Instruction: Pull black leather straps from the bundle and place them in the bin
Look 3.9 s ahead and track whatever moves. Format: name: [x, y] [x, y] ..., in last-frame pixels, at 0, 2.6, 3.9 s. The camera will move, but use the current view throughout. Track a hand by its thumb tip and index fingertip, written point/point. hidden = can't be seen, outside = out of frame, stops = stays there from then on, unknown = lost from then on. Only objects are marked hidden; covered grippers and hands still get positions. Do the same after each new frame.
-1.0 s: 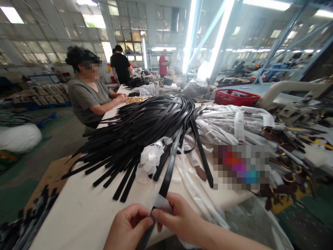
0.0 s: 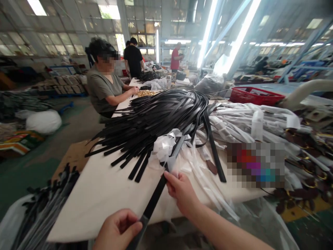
black leather strap: hidden [171, 148] [180, 142]
translucent plastic sleeve: [171, 164] [168, 198] hidden
right hand: [161, 176]/[167, 190] [167, 197]/[163, 209] [172, 144]/[171, 147]

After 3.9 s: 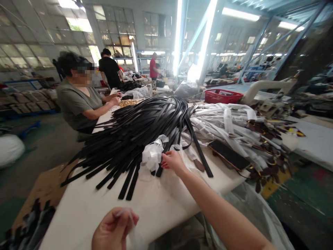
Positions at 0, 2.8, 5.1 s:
black leather strap: [168, 149] [148, 205] hidden
right hand: [161, 152]/[161, 155] [145, 198]/[141, 211] [152, 225]/[148, 214]

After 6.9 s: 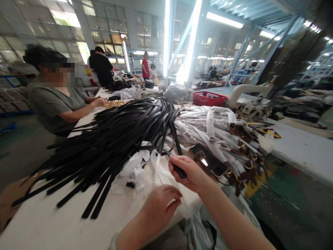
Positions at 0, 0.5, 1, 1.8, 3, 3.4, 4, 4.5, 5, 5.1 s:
black leather strap: [164, 151] [125, 183] [112, 205] [114, 201] [91, 215] [69, 238] outside outside outside outside
translucent plastic sleeve: [174, 194] hidden hidden outside hidden hidden outside outside outside outside
right hand: [170, 156]/[171, 171] [119, 212]/[126, 226] outside outside outside outside outside outside outside outside

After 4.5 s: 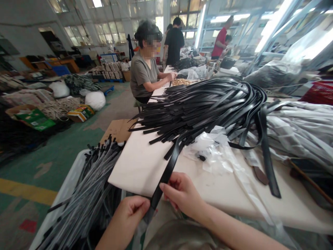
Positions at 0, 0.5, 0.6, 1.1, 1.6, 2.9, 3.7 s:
black leather strap: [169, 169] [173, 170] [173, 166] [164, 170] [166, 172] [159, 171] [116, 183]
translucent plastic sleeve: [146, 221] [154, 216] [154, 219] [142, 222] [134, 232] [136, 217] [113, 200]
left hand: [153, 198]/[153, 217] [164, 186]/[165, 202] [163, 184]/[166, 197] [155, 185]/[159, 198] [153, 203]/[153, 212] [155, 177]/[159, 186] [121, 163]/[126, 168]
right hand: [158, 189]/[164, 199] [175, 164]/[170, 173] [172, 167]/[170, 180] [167, 162]/[171, 177] [172, 156]/[176, 169] [166, 155]/[169, 165] [118, 145]/[126, 150]

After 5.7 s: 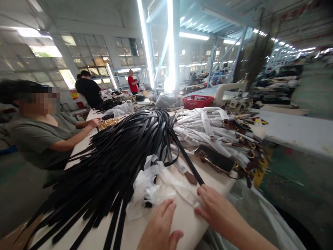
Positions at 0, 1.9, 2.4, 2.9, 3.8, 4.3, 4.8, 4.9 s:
black leather strap: hidden hidden hidden [128, 162] outside outside outside outside
translucent plastic sleeve: [183, 194] outside outside outside outside outside outside outside
left hand: [170, 229]/[174, 205] outside unknown
right hand: [200, 208]/[196, 198] outside [123, 214]/[124, 211] [126, 166]/[127, 163] [106, 245]/[113, 241] outside outside/[110, 246] outside/[111, 237]

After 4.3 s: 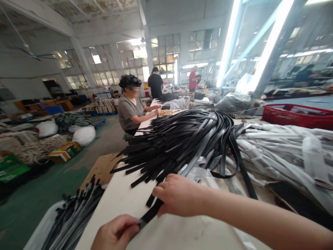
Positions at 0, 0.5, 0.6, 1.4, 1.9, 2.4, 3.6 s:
black leather strap: [154, 210] [150, 204] [149, 201] [130, 195] [103, 207] [89, 243] hidden
translucent plastic sleeve: [139, 226] [128, 228] [126, 228] [90, 248] outside outside hidden
right hand: [157, 215]/[161, 201] [154, 214]/[159, 197] [155, 198]/[161, 192] [145, 185]/[151, 181] [134, 182]/[143, 178] [118, 208]/[128, 203] [220, 225]/[217, 217]

